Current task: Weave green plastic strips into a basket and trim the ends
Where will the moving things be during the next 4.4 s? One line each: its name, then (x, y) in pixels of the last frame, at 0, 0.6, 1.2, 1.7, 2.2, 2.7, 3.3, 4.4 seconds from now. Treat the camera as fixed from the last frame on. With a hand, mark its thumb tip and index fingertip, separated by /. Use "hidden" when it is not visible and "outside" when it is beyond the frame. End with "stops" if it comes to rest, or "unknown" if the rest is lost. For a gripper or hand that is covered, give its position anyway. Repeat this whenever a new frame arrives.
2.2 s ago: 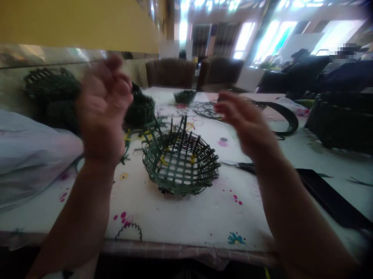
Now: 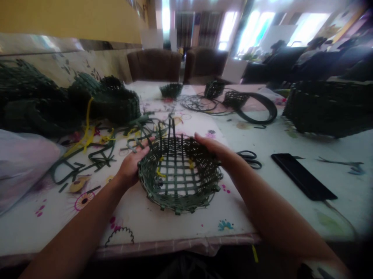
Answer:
left hand: (152, 147)/(154, 138) (155, 152)/(157, 141) (154, 151)/(154, 140) (155, 152)/(159, 146) (153, 150)/(158, 141) (156, 155)/(158, 143) (159, 154)/(164, 156) (151, 149)/(158, 139)
right hand: (194, 132)/(187, 143) (194, 204)/(205, 190) (232, 151)/(212, 144) (208, 143)/(196, 142) (221, 141)/(190, 147) (217, 140)/(193, 150) (207, 145)/(196, 140) (217, 145)/(199, 142)

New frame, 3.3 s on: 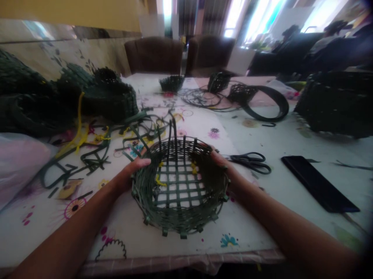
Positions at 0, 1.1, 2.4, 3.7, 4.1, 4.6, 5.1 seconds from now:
left hand: (154, 160)/(161, 160) (145, 153)/(155, 140) (147, 156)/(157, 141) (144, 153)/(154, 150) (145, 154)/(152, 152) (146, 156)/(150, 153) (137, 149)/(147, 142)
right hand: (210, 150)/(197, 142) (222, 150)/(201, 144) (181, 152)/(172, 145) (160, 129)/(155, 127) (164, 128)/(166, 134) (164, 127)/(151, 117) (186, 143)/(182, 140)

